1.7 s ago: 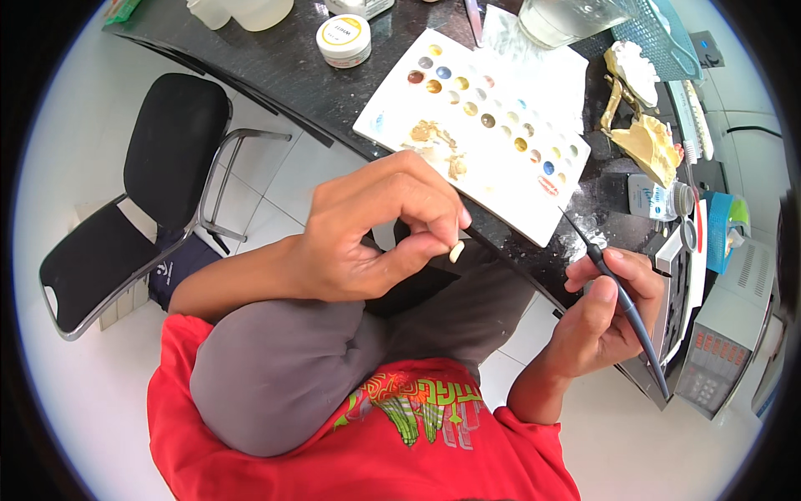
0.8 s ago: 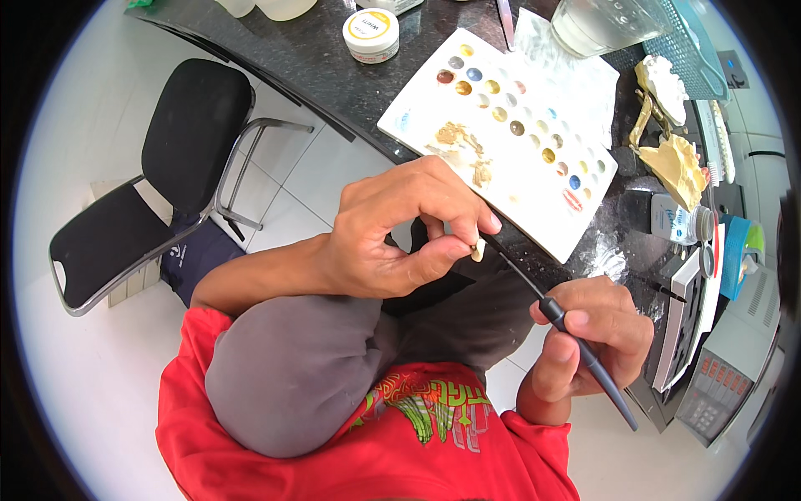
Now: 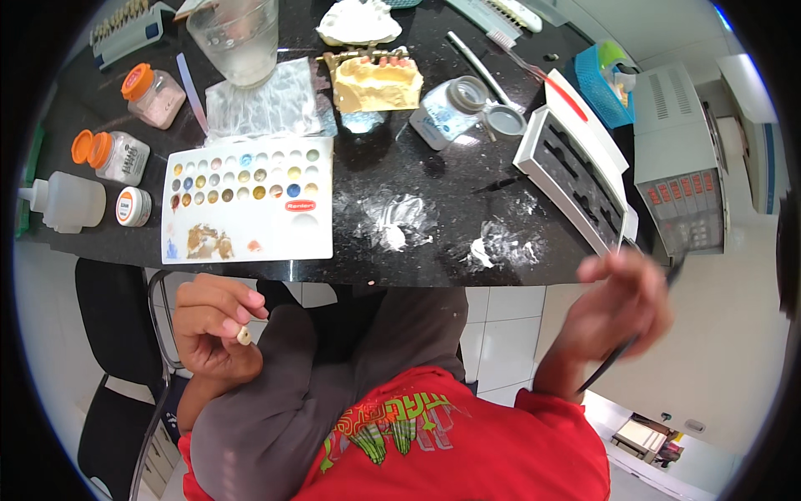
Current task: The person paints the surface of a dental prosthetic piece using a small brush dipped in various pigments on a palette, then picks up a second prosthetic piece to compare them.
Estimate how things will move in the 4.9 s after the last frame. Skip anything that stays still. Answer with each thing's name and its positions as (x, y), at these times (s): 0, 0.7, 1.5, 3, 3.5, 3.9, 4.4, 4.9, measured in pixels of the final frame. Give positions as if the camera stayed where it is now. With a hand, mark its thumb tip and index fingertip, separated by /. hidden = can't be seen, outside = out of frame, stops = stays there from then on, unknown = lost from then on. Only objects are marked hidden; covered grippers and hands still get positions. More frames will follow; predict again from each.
small ivory dental crown: (244, 336) (364, 350) (380, 351) (248, 384) (269, 349) (272, 348) (276, 347) (279, 345)
dark-handled fine brush: (636, 334) (523, 123) (694, 344) (379, 347) (351, 354) (339, 360) stops
tooth shade sample on a thin tab: hidden hidden hidden (342, 350) (316, 344) (305, 354) stops
left hand: (244, 335)/(234, 320) (363, 342)/(353, 337) (372, 343)/(367, 343) (235, 389)/(234, 385) (268, 354)/(259, 362) (277, 346)/(261, 359) (277, 348)/(266, 358) (279, 347)/(268, 355)
right hand: (632, 311)/(662, 265) (508, 110)/(500, 83) (678, 260)/(684, 227) (355, 358)/(366, 352) (323, 355)/(323, 355) (313, 368)/(319, 365) stops

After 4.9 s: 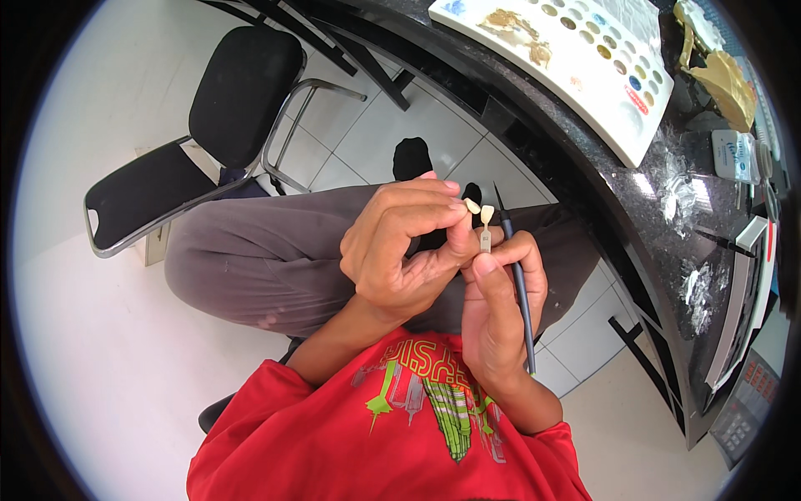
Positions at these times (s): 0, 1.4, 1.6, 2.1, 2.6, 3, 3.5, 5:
small ivory dental crown: (472, 205) (484, 212) (487, 222) (474, 221) (480, 205) (486, 195) (482, 189) (633, 225)
dark-handled fine brush: (518, 276) (550, 306) (552, 311) (548, 304) (545, 297) (546, 286) (541, 282) (729, 332)
tooth shade sample on a thin tab: (484, 239) (518, 264) (515, 268) (507, 263) (505, 239) (505, 230) (500, 225) (731, 214)
left hand: (467, 208)/(450, 204) (475, 203)/(483, 213) (478, 213)/(491, 217) (474, 218)/(475, 217) (470, 210)/(501, 216) (469, 202)/(497, 206) (467, 197)/(492, 200) (625, 210)/(621, 204)
right hand: (478, 261)/(490, 262) (506, 291)/(515, 288) (504, 293)/(515, 290) (496, 284)/(508, 283) (498, 261)/(501, 262) (501, 252)/(501, 255) (499, 245)/(500, 252) (713, 311)/(716, 268)

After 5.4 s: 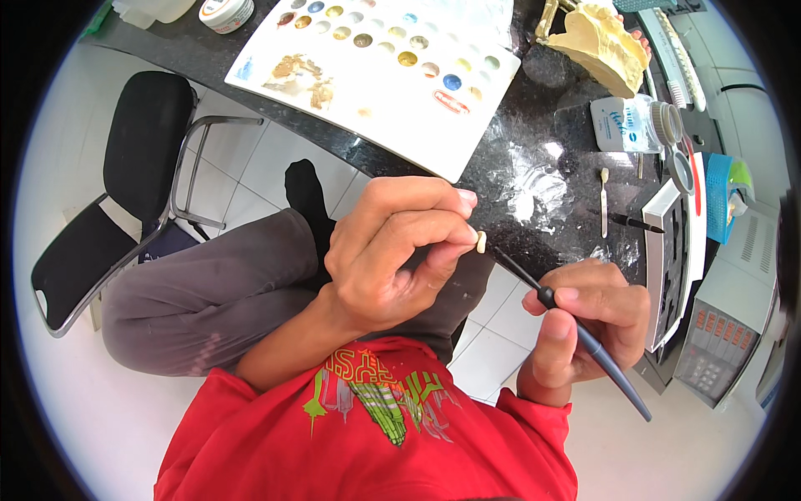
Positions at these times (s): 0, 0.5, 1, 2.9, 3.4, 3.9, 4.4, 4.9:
right hand: (539, 301)/(569, 288) (538, 298)/(562, 284) (540, 306)/(561, 290) (536, 293)/(559, 279) (527, 286)/(553, 273) (523, 295)/(548, 280) (528, 297)/(553, 284) (530, 296)/(552, 284)

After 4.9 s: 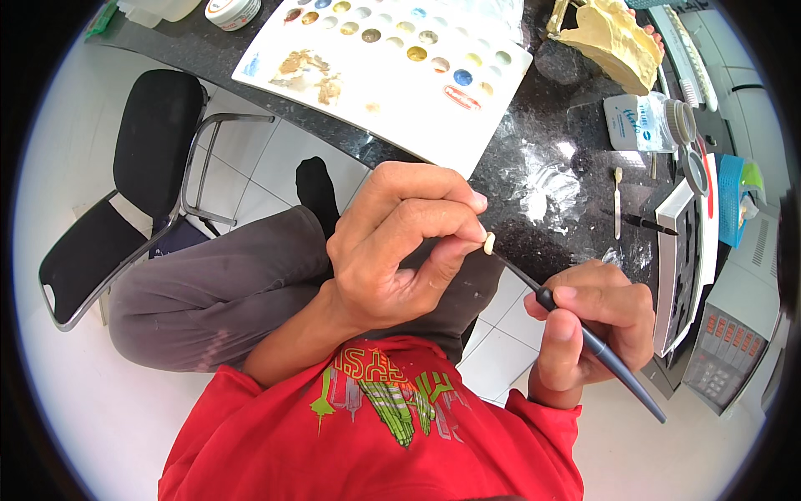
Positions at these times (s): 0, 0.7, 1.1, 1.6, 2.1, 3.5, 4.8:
small ivory dental crown: (489, 243) (489, 244) (489, 244) (489, 245) hidden (183, 89) (224, 98)
dark-handled fine brush: (583, 333) (583, 335) (582, 332) (584, 335) (577, 337) (625, 286) (565, 22)
right hand: (542, 299)/(564, 287) (542, 305)/(569, 290) (541, 303)/(568, 289) (544, 307)/(572, 292) (537, 307)/(564, 292) (587, 259)/(611, 225) (469, 21)/(482, 1)

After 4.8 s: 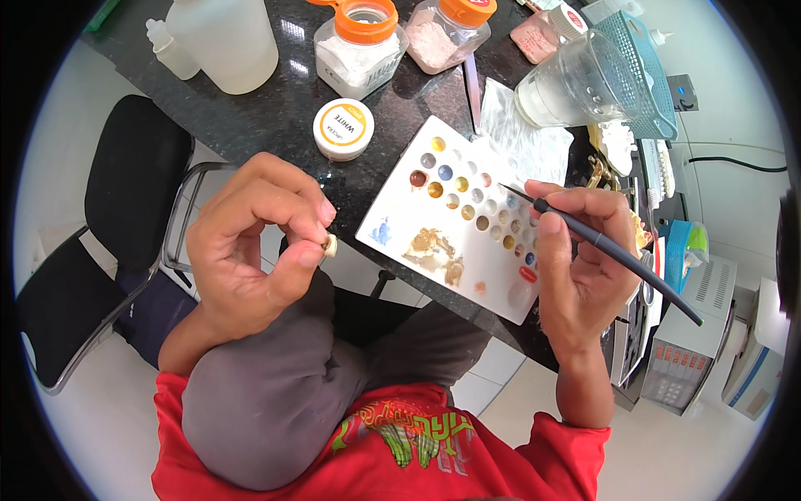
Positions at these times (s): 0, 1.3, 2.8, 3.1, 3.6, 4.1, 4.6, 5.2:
small ivory dental crown: (330, 245) (347, 246) (362, 250) (359, 250) (352, 252) (344, 251) (333, 247) (328, 247)
dark-handled fine brush: (606, 244) (571, 366) (447, 344) (444, 343) (526, 350) (617, 230) (627, 292) (622, 296)
left hand: (321, 246)/(310, 235) (338, 249)/(326, 237) (350, 246)/(336, 236) (347, 246)/(333, 236) (338, 249)/(323, 242) (332, 247)/(322, 239) (330, 244)/(314, 233) (326, 245)/(311, 233)
right hand: (544, 216)/(557, 201) (535, 361)/(555, 326) (414, 327)/(437, 317) (410, 325)/(435, 316) (482, 341)/(510, 322) (563, 212)/(572, 192) (593, 269)/(605, 257) (584, 272)/(594, 262)

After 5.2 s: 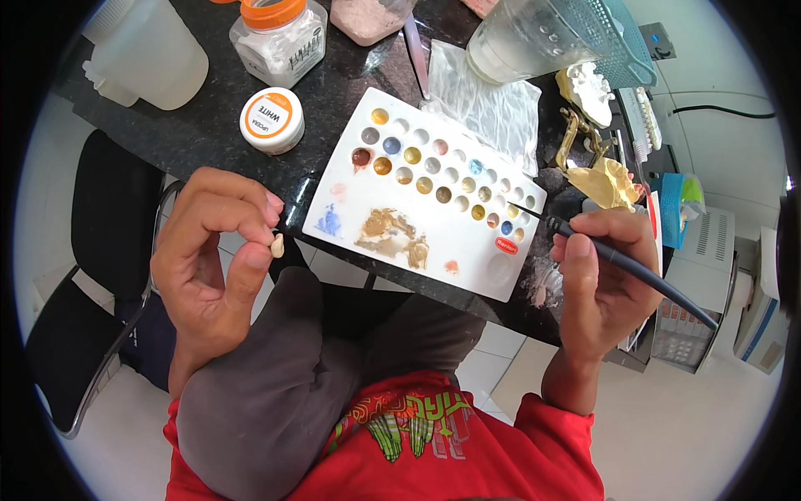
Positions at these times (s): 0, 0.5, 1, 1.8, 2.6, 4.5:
dark-handled fine brush: (618, 258) (613, 255) (607, 220) (591, 216) (589, 216) (400, 336)
right hand: (572, 236)/(581, 223) (562, 233)/(571, 222) (546, 195)/(561, 179) (530, 193)/(543, 175) (526, 192)/(539, 175) (370, 332)/(413, 307)

